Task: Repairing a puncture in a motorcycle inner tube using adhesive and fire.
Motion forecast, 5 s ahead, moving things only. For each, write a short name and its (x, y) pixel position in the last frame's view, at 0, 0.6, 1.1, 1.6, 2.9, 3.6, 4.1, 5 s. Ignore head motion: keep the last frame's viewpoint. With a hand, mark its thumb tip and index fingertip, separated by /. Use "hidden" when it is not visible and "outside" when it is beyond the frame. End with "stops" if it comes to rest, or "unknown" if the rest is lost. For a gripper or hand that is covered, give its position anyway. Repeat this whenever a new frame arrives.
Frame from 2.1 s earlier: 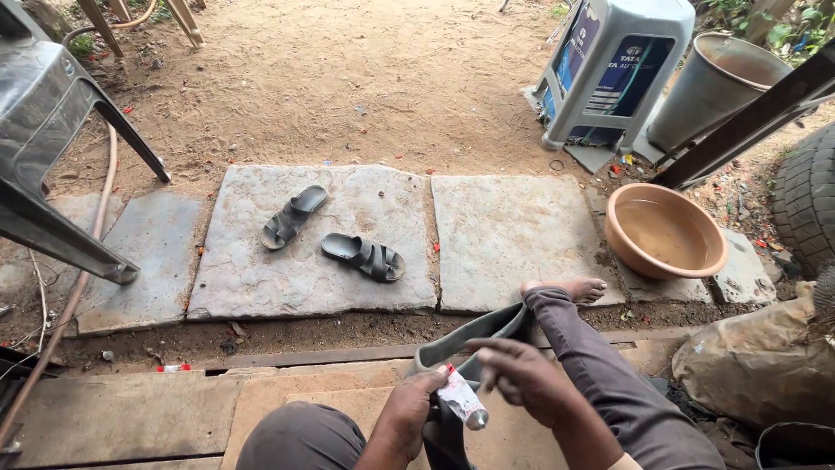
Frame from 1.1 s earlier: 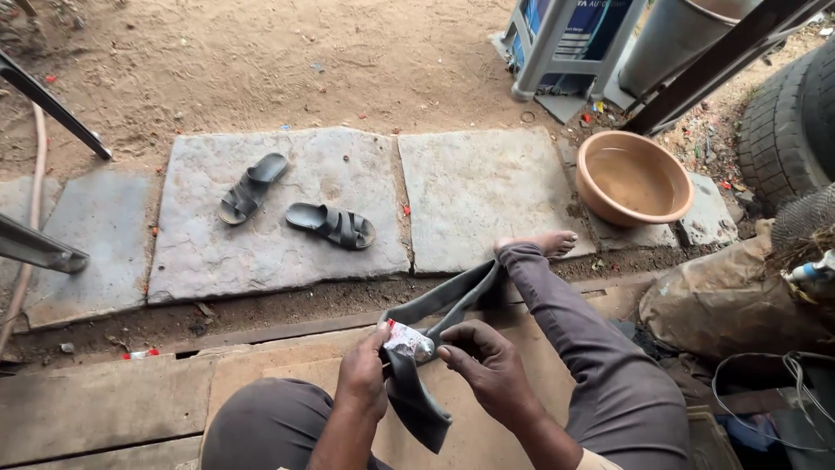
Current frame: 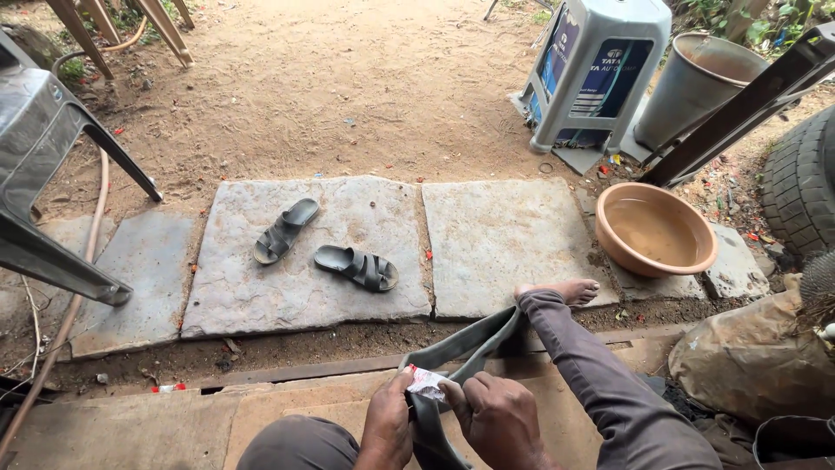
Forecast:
grey-black rubber inner tube: (424, 360) (426, 356) (438, 376) (439, 351) (419, 390) (417, 415) (404, 468) (409, 413)
white and red adhesive tube: (427, 383) (430, 384) (504, 344) outside hidden hidden hidden hidden
small yellow matchbox: hidden hidden hidden hidden hidden (523, 335) (411, 356) (404, 375)
left hand: (405, 369)/(421, 372) (405, 367)/(424, 372) (401, 352)/(425, 366) (397, 315)/(412, 336) (386, 336)/(406, 347) (406, 377)/(409, 382) (385, 452)/(392, 460) (406, 364)/(405, 363)
right hand: (446, 387)/(470, 400) (450, 404)/(460, 396) (555, 358)/(562, 361) outside outside (482, 349)/(457, 315) (413, 354)/(407, 349) (410, 387)/(404, 342)

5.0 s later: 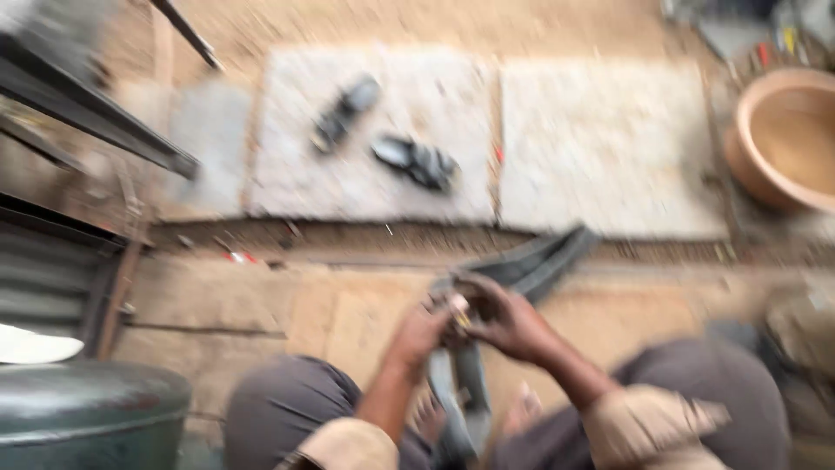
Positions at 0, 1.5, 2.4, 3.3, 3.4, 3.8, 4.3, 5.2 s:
grey-black rubber inner tube: (457, 359) (458, 325) stops
small yellow matchbox: (458, 313) (440, 297) (412, 290) (440, 281) (439, 278) (429, 279) (441, 283) (384, 296)
matchstick: hidden hidden (460, 299) (462, 272) (455, 274) (484, 261) (459, 273) (471, 276)
left hand: (461, 303)/(460, 299) (430, 279)/(423, 285) (404, 276)/(402, 267) (438, 293)/(428, 255) (436, 291)/(423, 253) (428, 292)/(410, 255) (432, 293)/(415, 262) (404, 310)/(365, 295)
right hand: (463, 329)/(462, 277) (454, 309)/(453, 292) (462, 302)/(466, 306) (480, 281)/(476, 271) (477, 290)/(473, 277) (491, 260)/(487, 256) (475, 282)/(470, 273) (481, 276)/(481, 274)

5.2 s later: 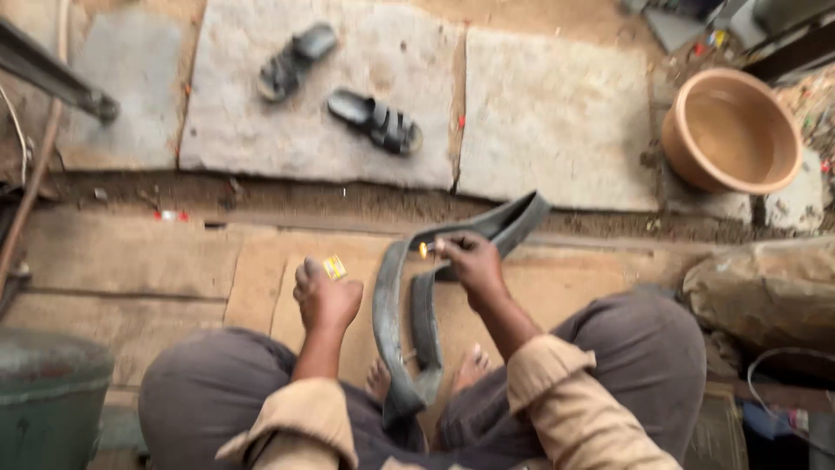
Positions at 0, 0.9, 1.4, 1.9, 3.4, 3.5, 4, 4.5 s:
grey-black rubber inner tube: (421, 303) (433, 271) (414, 279) (407, 281) (411, 238) (413, 241) (444, 238) (444, 244)
matchstick: (429, 248) (451, 226) (421, 251) (415, 255) (456, 287) (465, 326) hidden hidden
left hand: (356, 282)/(313, 267) (379, 238)/(394, 236) (368, 236)/(389, 230) (365, 233)/(390, 232) (333, 208)/(385, 218) (328, 208)/(384, 221) (349, 200)/(406, 213) (346, 204)/(408, 212)
right hand: (440, 247)/(439, 245) (470, 225)/(464, 229) (436, 244)/(434, 253) (432, 247)/(431, 255) (463, 277)/(467, 278) (465, 306)/(471, 302) (541, 213)/(527, 212) (450, 319)/(449, 283)

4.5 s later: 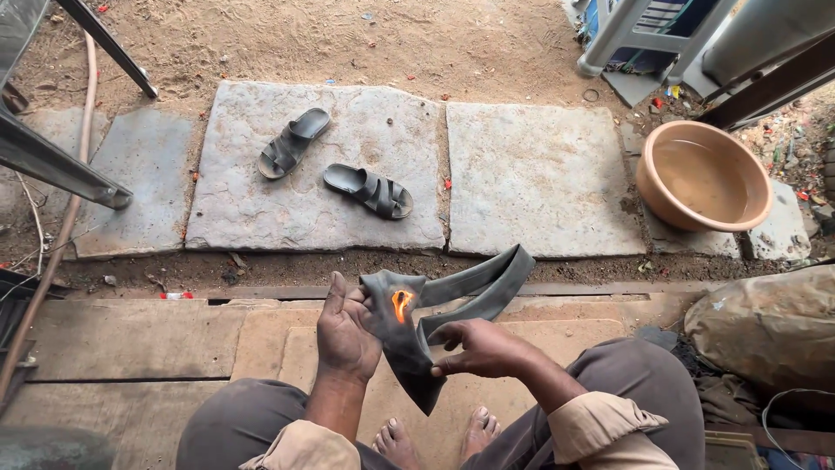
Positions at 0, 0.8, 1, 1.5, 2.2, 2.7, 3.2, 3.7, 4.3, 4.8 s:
grey-black rubber inner tube: (415, 303) (408, 306) (404, 312) (396, 334) (399, 345) (405, 336) (407, 326) (404, 329) (390, 327) (343, 307)
left hand: (330, 274)/(387, 276) (325, 275)/(377, 274) (320, 277)/(373, 275) (316, 283)/(369, 282) (315, 285)/(373, 284) (311, 288)/(374, 283) (316, 285)/(377, 278) (316, 287)/(378, 279) (284, 286)/(355, 275) (231, 279)/(306, 284)
right hand: (435, 375)/(433, 341) (428, 379)/(433, 366) (449, 376)/(446, 359) (559, 302)/(566, 290) (583, 327)/(597, 321) (586, 330)/(598, 331) (580, 321)/(589, 320) (575, 319)/(584, 319) (568, 311)/(576, 315) (451, 281)/(455, 268)

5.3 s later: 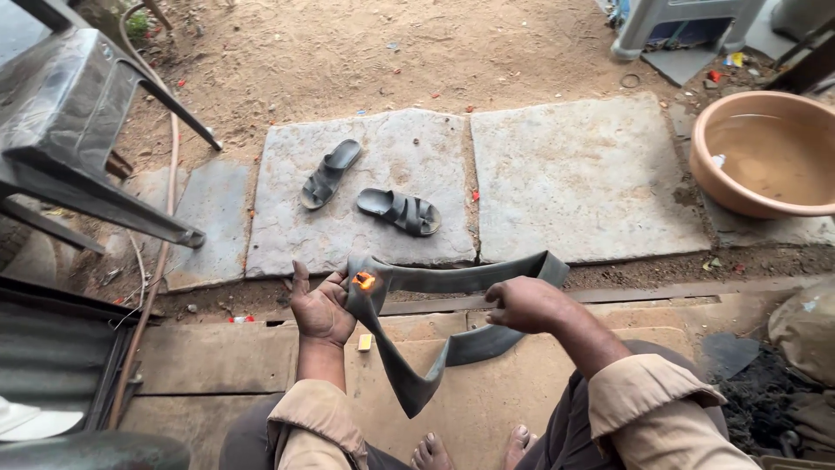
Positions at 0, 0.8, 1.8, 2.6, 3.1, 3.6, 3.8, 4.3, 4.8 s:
grey-black rubber inner tube: (398, 281) (415, 307) (442, 303) (451, 310) (470, 308) (460, 328) stops
left hand: (294, 263)/(358, 260) (346, 273)/(403, 268) (439, 327)/(442, 300) (434, 318)/(436, 294) (459, 320)/(458, 298) (462, 320)/(445, 290) (463, 321)/(443, 290) stops
right hand: (488, 319)/(490, 300) (419, 247)/(406, 278) (431, 252)/(430, 268) (479, 275)/(486, 287) (515, 313)/(518, 307) (465, 318)/(471, 310) (462, 316)/(469, 297) (464, 313)/(466, 292) (465, 312)/(468, 289)

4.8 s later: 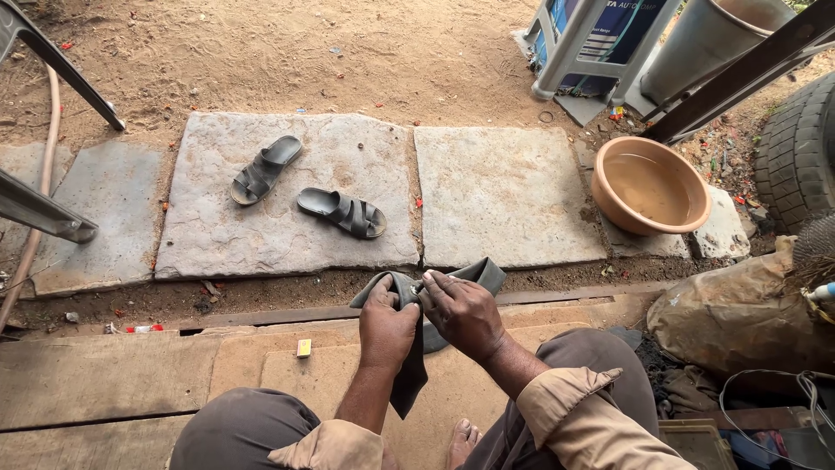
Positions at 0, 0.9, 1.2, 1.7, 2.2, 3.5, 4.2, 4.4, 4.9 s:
left hand: (415, 308)/(390, 277) (419, 310)/(417, 297) (418, 309)/(414, 298) (418, 308)/(416, 301) (417, 308)/(417, 302) (416, 316)/(418, 310) (416, 314)/(419, 306) (416, 313)/(420, 307) (422, 313)/(426, 305)
right hand: (423, 297)/(426, 274) (424, 305)/(433, 301) (426, 306)/(431, 301) (427, 305)/(430, 298) (424, 302)/(432, 300) (424, 307)/(434, 305) (425, 307)/(429, 300) (426, 306)/(430, 298) (431, 300)/(436, 295)

